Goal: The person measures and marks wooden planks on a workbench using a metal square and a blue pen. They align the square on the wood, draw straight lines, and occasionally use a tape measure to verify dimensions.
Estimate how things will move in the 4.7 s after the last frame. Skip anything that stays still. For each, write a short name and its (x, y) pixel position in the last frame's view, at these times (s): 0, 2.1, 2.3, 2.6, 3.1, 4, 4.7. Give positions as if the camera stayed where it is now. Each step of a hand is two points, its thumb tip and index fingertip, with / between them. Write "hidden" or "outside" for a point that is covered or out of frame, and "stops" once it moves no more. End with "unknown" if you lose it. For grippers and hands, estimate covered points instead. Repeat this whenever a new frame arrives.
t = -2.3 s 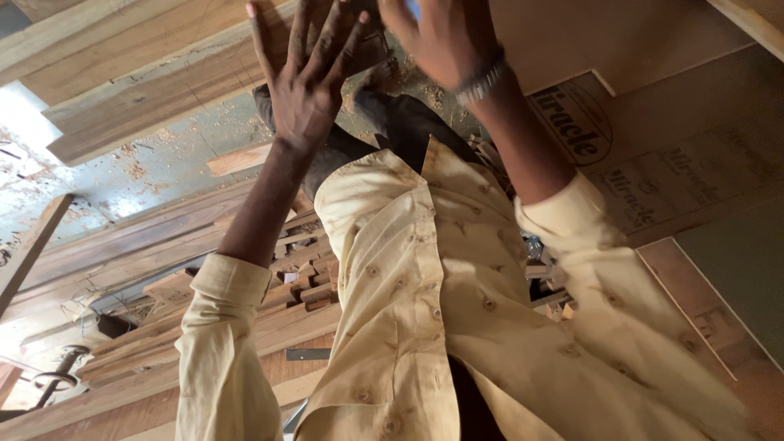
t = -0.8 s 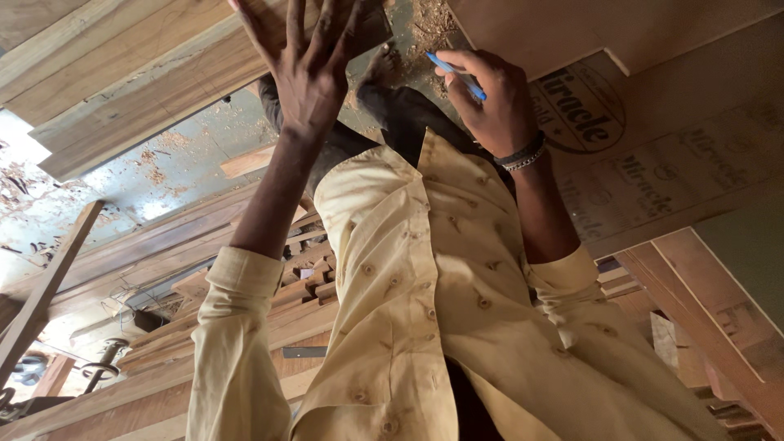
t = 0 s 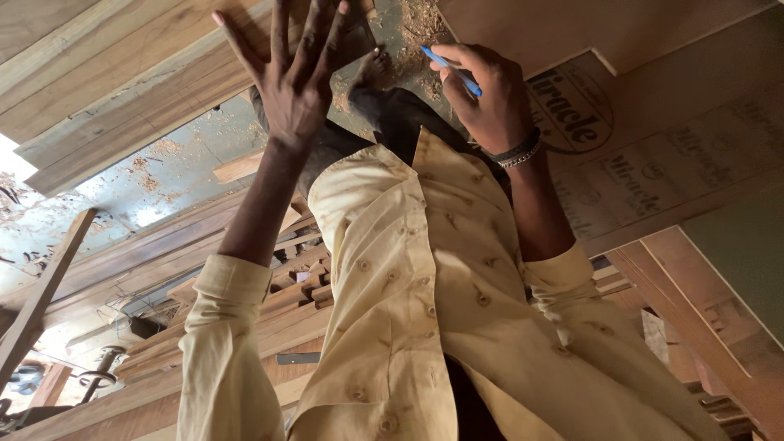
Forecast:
blue pen: (452, 70) hidden outside (427, 49) (497, 65) (363, 74) (341, 56)
metal try square: (358, 34) (355, 29) (353, 28) (352, 29) (289, 34) (270, 58) (248, 57)
left hand: (297, 54)/(337, 17) (297, 59)/(345, 13) (312, 54)/(340, 16) (305, 56)/(340, 13) (321, 110)/(293, 86) (328, 101)/(353, 91) (299, 106)/(314, 100)

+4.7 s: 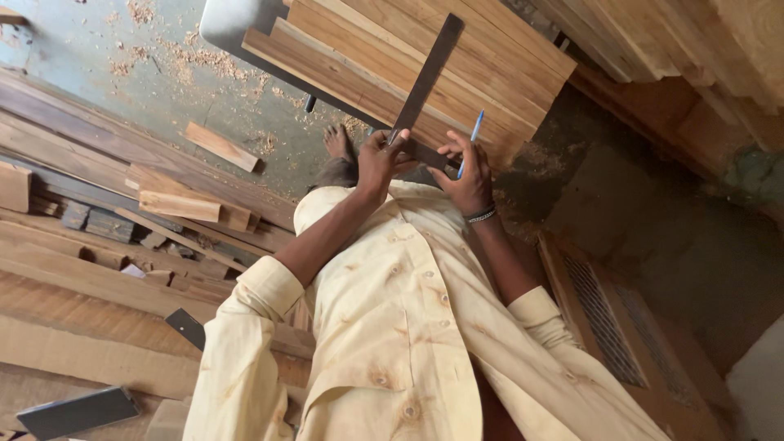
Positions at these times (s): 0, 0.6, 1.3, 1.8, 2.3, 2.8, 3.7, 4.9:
blue pen: (472, 141) (487, 140) (441, 78) (430, 89) (455, 52) (459, 40) (430, 106) (458, 65)
metal try square: (423, 86) (427, 81) (431, 82) (440, 66) (434, 87) (432, 88) (441, 70) (431, 93)
left hand: (404, 132)/(402, 139) (407, 128)/(406, 138) (416, 127)/(413, 136) (416, 126)/(413, 136) (421, 126)/(418, 137) (422, 127)/(419, 135) (425, 126)/(420, 138) (423, 126)/(415, 141)
right hand: (432, 169)/(450, 131) (472, 130)/(474, 104) (427, 81)/(429, 79) (418, 95)/(418, 92) (442, 57)/(444, 57) (444, 44)/(445, 44) (417, 98)/(419, 92) (442, 65)/(441, 63)

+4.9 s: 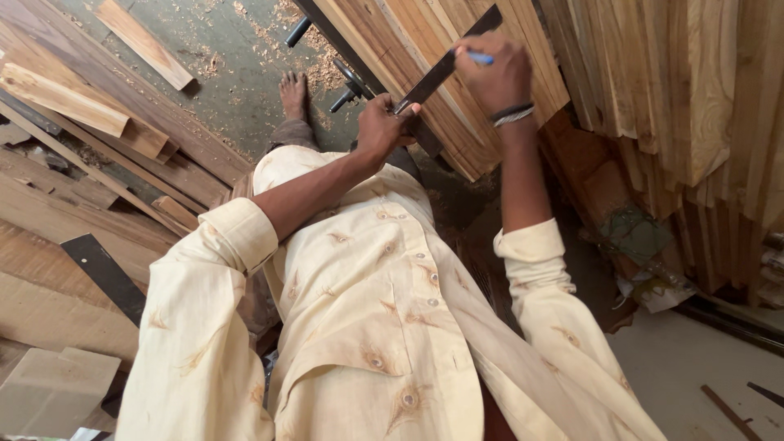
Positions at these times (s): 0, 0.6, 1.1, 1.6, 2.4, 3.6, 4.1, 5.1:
blue pen: (478, 56) (465, 123) (462, 130) (464, 130) (460, 132) (440, 67) (469, 50) (449, 85)
metal try square: (437, 74) (442, 59) (437, 66) (439, 64) (436, 66) (444, 52) (434, 71) (431, 76)
right hand: (463, 50)/(461, 47) (434, 126)/(445, 103) (421, 147)/(435, 124) (421, 146)/(434, 123) (420, 149)/(433, 127) (422, 65)/(421, 69) (451, 43)/(455, 44) (432, 68)/(435, 63)

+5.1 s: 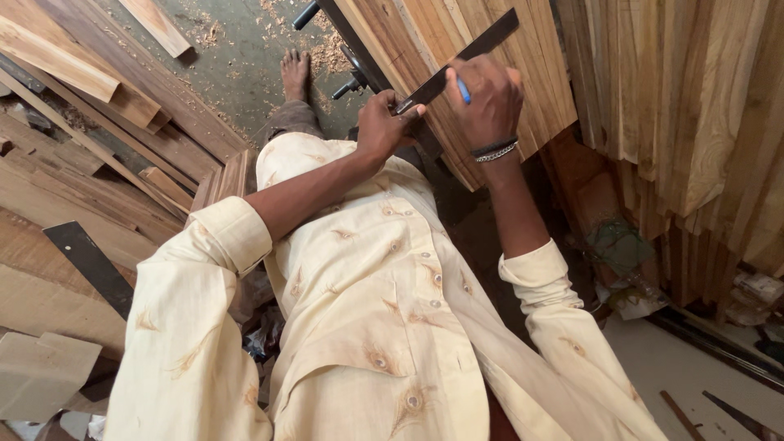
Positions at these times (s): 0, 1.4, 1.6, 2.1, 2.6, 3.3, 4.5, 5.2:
blue pen: (462, 88) (469, 156) (468, 150) (470, 143) (469, 143) (470, 143) (486, 48) (488, 55)
metal try square: (443, 76) (456, 62) (457, 61) (455, 52) (454, 53) (456, 52) (445, 63) (448, 62)
left hand: (423, 108)/(405, 117) (425, 102)/(410, 109) (424, 102)/(408, 111) (422, 93)/(407, 101) (423, 92)/(405, 103) (426, 90)/(406, 103) (425, 96)/(403, 104) (425, 98)/(402, 105)
right hand: (446, 69)/(450, 64) (428, 164)/(453, 142) (432, 159)/(449, 139) (430, 152)/(449, 135) (429, 150)/(447, 134) (427, 149)/(447, 132) (465, 43)/(457, 45) (470, 40)/(470, 34)

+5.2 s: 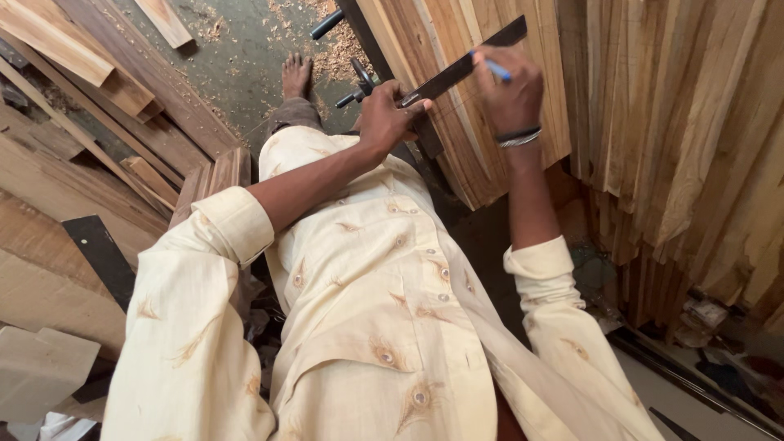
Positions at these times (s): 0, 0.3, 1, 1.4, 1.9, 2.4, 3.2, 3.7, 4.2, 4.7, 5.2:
blue pen: (495, 69) (453, 94) (516, 35) (534, 142) (500, 249) (485, 193) (531, 165) (545, 150) (556, 148) (571, 138) (581, 135)
metal try square: (456, 72) (465, 61) (453, 70) (465, 146) (483, 216) (532, 110) (588, 36) (600, 29) (590, 41) (526, 15) (515, 17)
left hand: (431, 105)/(408, 110) (429, 102)/(406, 107) (426, 104)/(407, 108) (450, 163)/(446, 144) (469, 217)/(464, 202) (575, 36)/(585, 11) outside outside outside outside outside
right hand: (479, 54)/(479, 47) (438, 83)/(440, 76) (500, 24)/(497, 21) (523, 138)/(520, 122) (509, 221)/(492, 221) (490, 179)/(476, 173) (549, 149)/(540, 138) (555, 145)/(545, 130) (569, 145)/(547, 129) (585, 137)/(561, 125) (595, 135)/(570, 122)

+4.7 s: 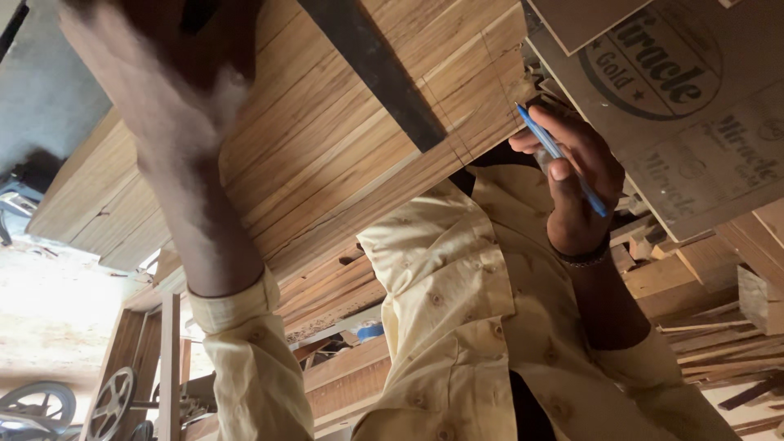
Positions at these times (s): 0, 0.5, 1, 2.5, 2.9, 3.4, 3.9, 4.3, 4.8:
blue pen: (561, 159) (560, 155) (522, 122) (439, 70) (438, 68) (411, 124) (425, 52) (444, 151) (584, 100)
metal try square: (368, 61) (373, 72) (380, 73) (394, 78) (386, 86) (384, 85) (381, 84) (378, 78) (347, 82)
left hand: (213, 80)/(113, 29) (220, 90)/(108, 41) (226, 88)/(126, 34) (225, 64)/outside (229, 64)/outside (230, 64)/outside (225, 56)/outside (227, 50)/outside (210, 50)/(114, 1)
right hand: (562, 162)/(543, 114) (564, 161)/(541, 105) (516, 121)/(506, 88) (410, 38)/(412, 35) (413, 60)/(409, 31) (419, 139)/(398, 99) (416, 48)/(408, 24) (451, 147)/(431, 111) (582, 120)/(573, 87)

